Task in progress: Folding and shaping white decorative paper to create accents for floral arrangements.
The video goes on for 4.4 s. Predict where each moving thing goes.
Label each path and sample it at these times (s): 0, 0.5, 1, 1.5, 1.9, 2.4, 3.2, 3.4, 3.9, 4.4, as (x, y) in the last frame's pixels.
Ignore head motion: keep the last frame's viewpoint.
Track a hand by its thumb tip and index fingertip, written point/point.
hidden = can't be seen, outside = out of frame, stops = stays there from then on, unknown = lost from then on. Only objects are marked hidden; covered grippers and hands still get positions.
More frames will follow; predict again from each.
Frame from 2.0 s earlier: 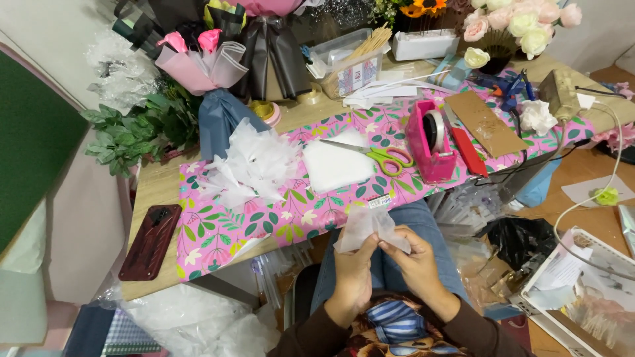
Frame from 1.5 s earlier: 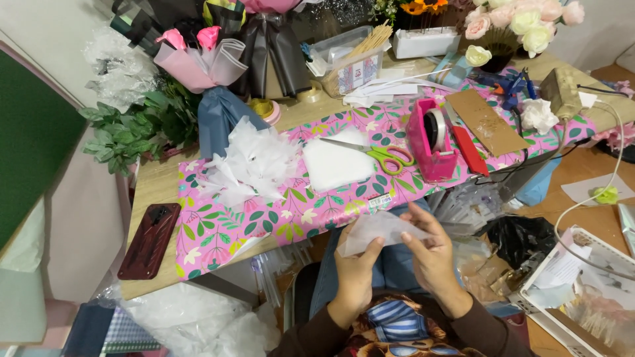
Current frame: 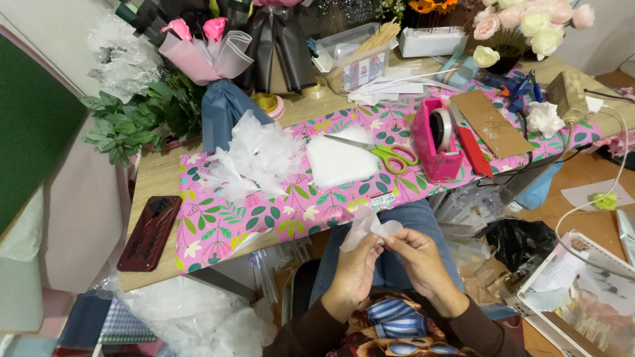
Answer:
translucent white paper piece: (367, 227) (370, 226) (383, 222) (375, 227) (386, 230) (378, 224) (378, 227) (379, 228) (370, 228) (371, 227)
left hand: (376, 233)/(370, 217) (382, 231)/(371, 218) (379, 231)/(374, 221) (381, 234)/(372, 223) (381, 237)/(379, 229) (379, 232)/(374, 222) (381, 238)/(377, 224) (383, 238)/(379, 227) (379, 234)/(368, 221) (383, 235)/(366, 215)
right hand: (389, 240)/(388, 238) (394, 236)/(390, 238) (391, 237)/(392, 228) (393, 243)/(392, 235) (419, 221)/(415, 213) (387, 238)/(388, 238) (389, 240)/(388, 239) (388, 244)/(388, 243) (384, 245)/(383, 245) (388, 241)/(386, 241)

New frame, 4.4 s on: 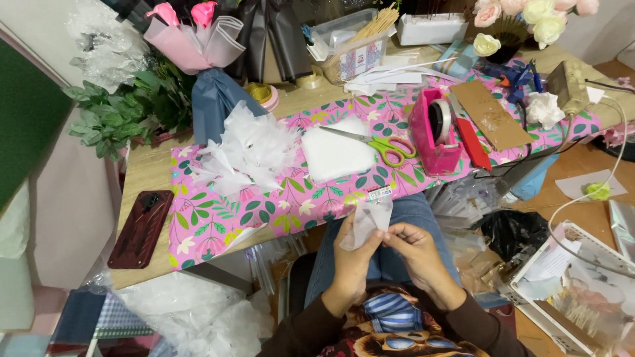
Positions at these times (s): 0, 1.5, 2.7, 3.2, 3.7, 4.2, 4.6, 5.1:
translucent white paper piece: (368, 221) (372, 218) (390, 236) (385, 237) (374, 234) (383, 228) (384, 213) (386, 209)
left hand: (380, 230)/(363, 208) (382, 229)/(364, 202) (384, 251)/(378, 201) (372, 244)/(371, 199) (392, 258)/(377, 192) (393, 240)/(398, 228) (391, 219)/(396, 213) (394, 212)/(398, 206)
right hand: (385, 234)/(383, 235) (385, 237)/(384, 224) (394, 253)/(383, 247) (395, 250)/(390, 247) (392, 244)/(391, 228) (401, 238)/(408, 225) (413, 217)/(410, 203) (419, 207)/(416, 203)

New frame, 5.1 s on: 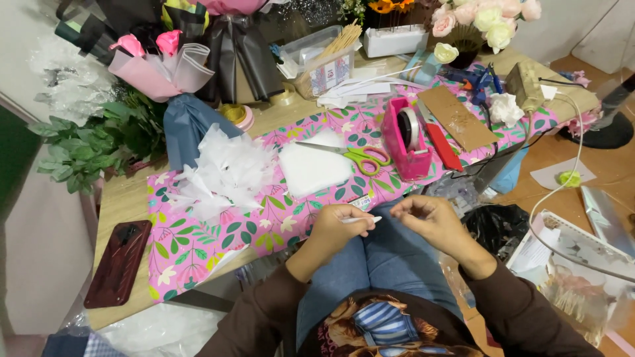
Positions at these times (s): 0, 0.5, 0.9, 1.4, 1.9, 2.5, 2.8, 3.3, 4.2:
translucent white paper piece: (363, 219) (395, 177) (403, 175) (409, 175) (411, 174) (413, 172) (411, 172) (378, 198) (369, 209)
left hand: (370, 222)/(375, 216) (407, 178)/(409, 172) (415, 177)/(419, 173) (420, 174)/(424, 170) (419, 174)/(423, 170) (421, 174)/(424, 170) (420, 173)/(424, 169) (390, 194)/(390, 190) (381, 207)/(382, 201)
right hand: (394, 215)/(391, 211) (430, 145)/(430, 148) (420, 139)/(421, 144) (427, 144)/(423, 144) (429, 156)/(430, 159) (431, 161)/(431, 161) (435, 162)/(435, 162) (413, 208)/(414, 209) (384, 210)/(385, 210)

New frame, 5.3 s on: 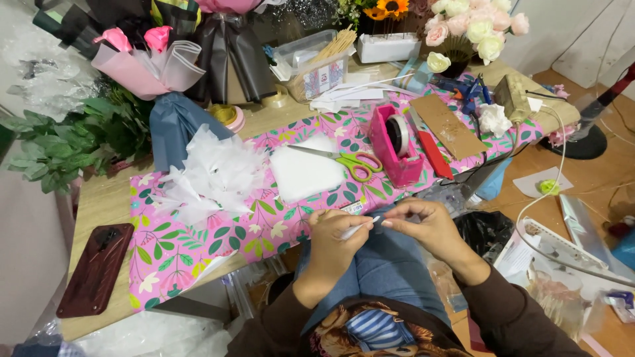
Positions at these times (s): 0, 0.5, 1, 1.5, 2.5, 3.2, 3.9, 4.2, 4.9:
left hand: (369, 227)/(370, 221) (373, 225)/(377, 222) (377, 226)/(380, 223) (377, 228)/(377, 224) (383, 230)/(382, 227) (376, 233)/(379, 226) (368, 223)/(368, 215) (369, 229)/(374, 228) (374, 231)/(374, 229)
right hand: (383, 226)/(384, 219) (381, 227)/(379, 219) (387, 225)/(383, 219) (386, 225)/(380, 216) (385, 222)/(380, 220) (408, 213)/(398, 210) (390, 226)/(392, 220) (378, 230)/(375, 222) (380, 234)/(379, 225)

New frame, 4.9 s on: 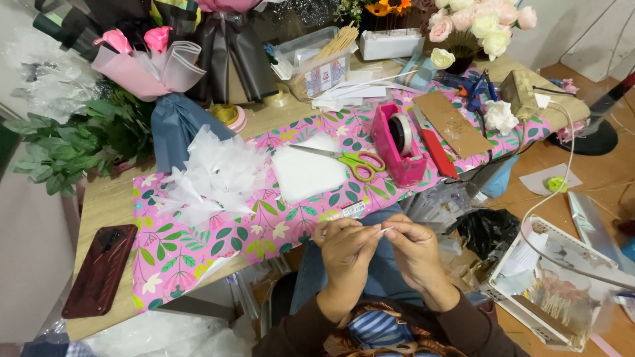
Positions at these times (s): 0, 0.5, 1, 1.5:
translucent white paper piece: (373, 236) (365, 240) (370, 220) (355, 199)
left hand: (381, 231)/(381, 229) (382, 233)/(382, 231) (374, 223)/(366, 199) (367, 218)/(368, 224)
right hand: (386, 234)/(386, 224) (392, 232)/(390, 219) (394, 210)/(392, 214) (376, 219)/(364, 224)

